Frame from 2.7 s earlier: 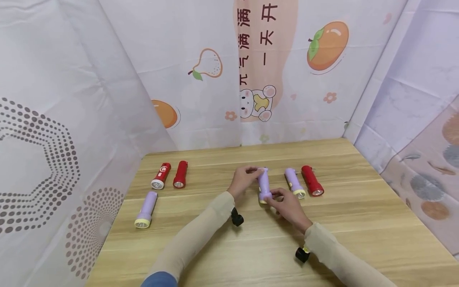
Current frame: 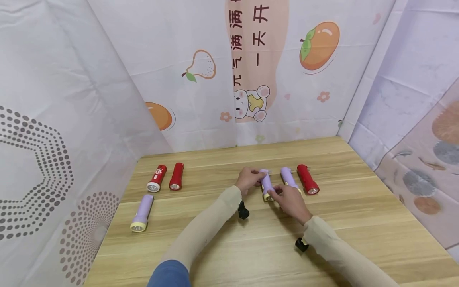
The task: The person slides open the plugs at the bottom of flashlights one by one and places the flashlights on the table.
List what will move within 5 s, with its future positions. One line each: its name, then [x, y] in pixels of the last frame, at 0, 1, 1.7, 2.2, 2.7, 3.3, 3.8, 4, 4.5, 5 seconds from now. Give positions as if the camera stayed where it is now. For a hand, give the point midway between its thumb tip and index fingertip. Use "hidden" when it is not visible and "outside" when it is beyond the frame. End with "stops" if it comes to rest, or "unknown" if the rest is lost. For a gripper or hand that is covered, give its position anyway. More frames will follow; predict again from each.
left hand: [264, 175] [264, 176] [263, 176] [253, 179] [247, 187] [241, 198] [238, 200] [236, 199] [221, 192] [202, 183]
right hand: [269, 192] [269, 191] [268, 188] [266, 189] [254, 195] [248, 203] [248, 206] [246, 206] [240, 206] [231, 205]

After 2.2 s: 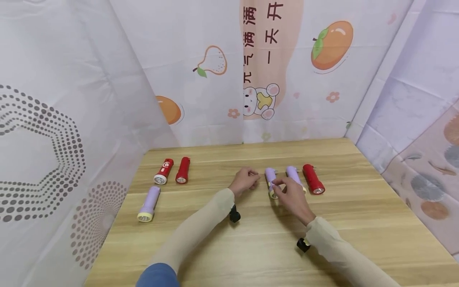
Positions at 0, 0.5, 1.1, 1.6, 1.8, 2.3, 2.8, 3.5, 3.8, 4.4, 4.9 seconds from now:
left hand: [259, 177] [253, 184] [247, 195] [244, 196] [242, 195] [228, 188] [209, 178] [193, 170] [186, 163] [182, 159] [180, 158]
right hand: [272, 187] [260, 192] [254, 200] [254, 203] [252, 203] [246, 202] [237, 200] [223, 195] [217, 196] [200, 197] [189, 192]

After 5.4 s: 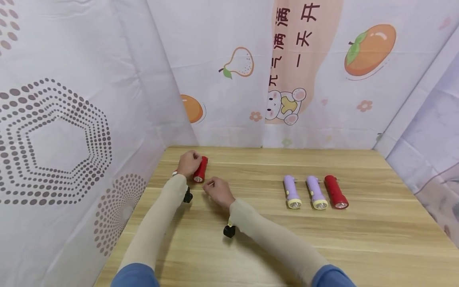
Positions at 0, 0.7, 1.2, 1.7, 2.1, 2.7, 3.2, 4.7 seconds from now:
plain red flashlight: [202, 170] [201, 168] [202, 169] [202, 170] [201, 171] [200, 172] [200, 172] [228, 184]
left hand: [197, 158] [198, 160] [200, 161] [201, 162] [201, 160] [202, 159] [199, 158] [225, 168]
right hand: [201, 187] [198, 181] [199, 180] [196, 182] [196, 182] [197, 183] [198, 181] [228, 193]

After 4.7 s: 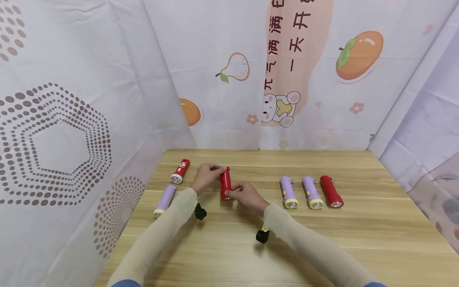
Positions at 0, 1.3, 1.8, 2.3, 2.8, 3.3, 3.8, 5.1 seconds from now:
plain red flashlight: [225, 183] [245, 198] [244, 199] [245, 199] [245, 199] [247, 202] [246, 206] [247, 208]
left hand: [223, 169] [242, 183] [242, 184] [242, 183] [243, 184] [247, 189] [246, 196] [245, 196]
right hand: [225, 194] [246, 210] [246, 211] [246, 211] [246, 211] [245, 213] stops

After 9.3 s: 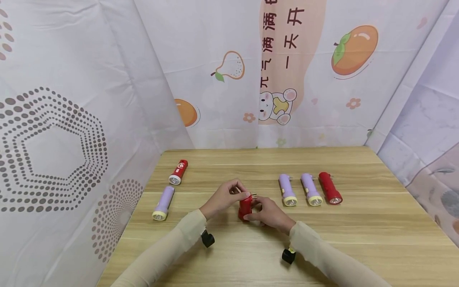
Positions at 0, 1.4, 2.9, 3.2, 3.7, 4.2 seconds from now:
plain red flashlight: [245, 207] [245, 206] [255, 194] [258, 192] [262, 189] [263, 189]
left hand: [246, 196] [245, 200] [254, 181] [257, 176] [260, 174] [261, 174]
right hand: [244, 214] [245, 215] [255, 208] [257, 204] [262, 202] [264, 201]

